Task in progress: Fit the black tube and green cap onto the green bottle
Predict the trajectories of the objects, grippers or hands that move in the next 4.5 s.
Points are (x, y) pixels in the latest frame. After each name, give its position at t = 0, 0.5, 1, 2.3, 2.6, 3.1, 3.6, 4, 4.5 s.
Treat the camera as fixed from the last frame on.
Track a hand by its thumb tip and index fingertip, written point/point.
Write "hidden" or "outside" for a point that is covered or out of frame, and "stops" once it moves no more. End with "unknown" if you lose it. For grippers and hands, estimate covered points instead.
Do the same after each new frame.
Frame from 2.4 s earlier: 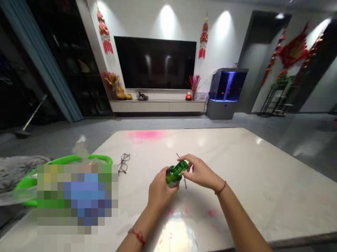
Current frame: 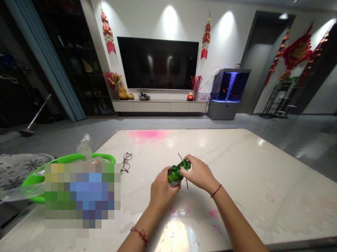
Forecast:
right hand: (183, 168)/(184, 164) (180, 164)/(184, 163) (182, 165)/(183, 162) (185, 170)/(181, 164) (180, 161)/(181, 160) (182, 168)/(181, 162) (179, 165)/(181, 160) (181, 171)/(180, 159) (179, 166)/(182, 165)

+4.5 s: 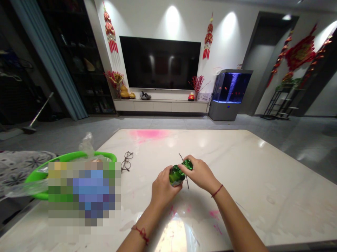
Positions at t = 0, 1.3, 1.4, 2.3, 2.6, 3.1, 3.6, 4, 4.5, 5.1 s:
green glass bottle: (176, 176) (175, 175) (175, 175) (175, 175) (175, 175) (174, 174) (171, 171) (169, 169) (168, 169) (170, 172)
left hand: (178, 182)/(175, 168) (178, 182)/(174, 167) (178, 181)/(174, 168) (178, 181)/(173, 168) (178, 180)/(173, 168) (179, 180)/(173, 167) (178, 176)/(170, 165) (177, 173)/(169, 166) (176, 174)/(169, 168) (177, 178)/(170, 168)
right hand: (181, 165)/(183, 165) (184, 169)/(182, 158) (184, 170)/(182, 157) (185, 164)/(184, 154) (186, 163)/(185, 155) (188, 165)/(187, 158) stops

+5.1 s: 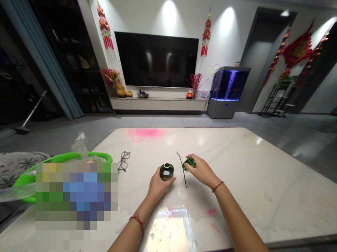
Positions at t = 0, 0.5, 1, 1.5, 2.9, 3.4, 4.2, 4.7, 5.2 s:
shiny green cap: (189, 164) (189, 164) (188, 165) (188, 166) (191, 176) (186, 174) (181, 174) (184, 176) (188, 174)
left hand: (174, 177)/(167, 167) (174, 178)/(168, 168) (175, 174)/(165, 168) (176, 173)/(165, 167) (179, 181)/(165, 163) (184, 184)/(179, 171) (179, 179)/(178, 169) (181, 181)/(181, 170) (182, 181)/(180, 169)
right hand: (187, 164)/(185, 159) (187, 165)/(185, 159) (187, 165)/(185, 160) (186, 166)/(185, 161) (187, 176)/(186, 171) (184, 172)/(182, 169) (183, 171)/(182, 165) (186, 181)/(182, 171) (190, 179)/(187, 170)

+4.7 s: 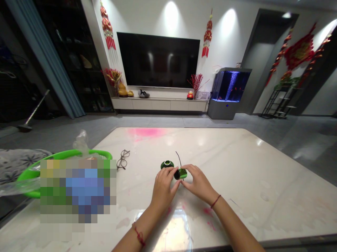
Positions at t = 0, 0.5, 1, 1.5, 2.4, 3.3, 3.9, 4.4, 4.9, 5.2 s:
shiny green cap: (181, 174) (185, 172) (196, 166) stops
short translucent white tube: hidden hidden hidden hidden hidden hidden (179, 164) (177, 153) (171, 160) (169, 162)
left hand: (179, 180)/(179, 168) (180, 179)/(178, 167) (172, 173)/(163, 161) (170, 171)/(162, 161) (170, 173)/(163, 161) stops
right hand: (184, 180)/(180, 170) (188, 178)/(185, 169) (196, 170)/(197, 166) (197, 172)/(198, 168) (191, 162)/(189, 162) (182, 175)/(183, 175) (182, 163)/(182, 163) (185, 149)/(183, 147) (174, 156)/(172, 154) (172, 160)/(170, 158)

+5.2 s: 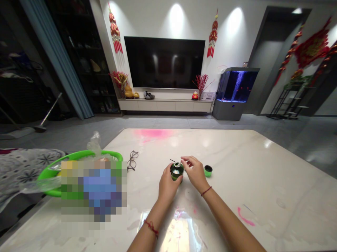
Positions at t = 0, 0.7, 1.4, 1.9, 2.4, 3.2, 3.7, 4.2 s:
thin black tube: (185, 172) (185, 172) (185, 172) (185, 172) (185, 174) (193, 151) (196, 150) (202, 152)
left hand: (180, 176)/(174, 164) (180, 176)/(173, 164) (180, 176)/(174, 163) (180, 176)/(174, 163) (180, 176)/(173, 163) (186, 174)/(183, 169) (180, 171)/(181, 171) (179, 172)/(180, 171)
right hand: (183, 161)/(180, 159) (180, 164)/(177, 163) (182, 163)/(177, 159) (191, 174)/(192, 173) (191, 175)/(190, 177) (190, 158)/(189, 160) (193, 155)/(192, 156) (202, 151)/(202, 152)

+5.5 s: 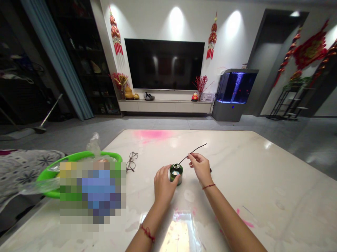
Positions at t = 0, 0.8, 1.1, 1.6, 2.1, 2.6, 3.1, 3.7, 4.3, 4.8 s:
green glass bottle: (176, 174) (176, 174) (176, 174) (176, 174) (176, 174) (174, 174) (176, 169) (177, 161) (177, 155) (178, 149)
thin black tube: (191, 153) (184, 156) (184, 156) (184, 155) (184, 155) (182, 153) (182, 149) (182, 143) (182, 139) (183, 134)
left hand: (177, 175)/(173, 166) (177, 175)/(173, 167) (177, 175)/(173, 166) (174, 186)/(169, 169) (168, 180)/(175, 170) (160, 175)/(164, 166) (160, 169)/(164, 165) (162, 167)/(168, 163) (164, 168)/(165, 164) (163, 165)/(165, 161)
right hand: (189, 154)/(188, 156) (182, 160)/(181, 161) (181, 161)/(180, 162) (183, 169)/(182, 167) (178, 179)/(179, 169) (169, 180)/(177, 166) (172, 176)/(177, 166) (173, 168)/(176, 160) (173, 161)/(177, 155) (174, 153)/(181, 147)

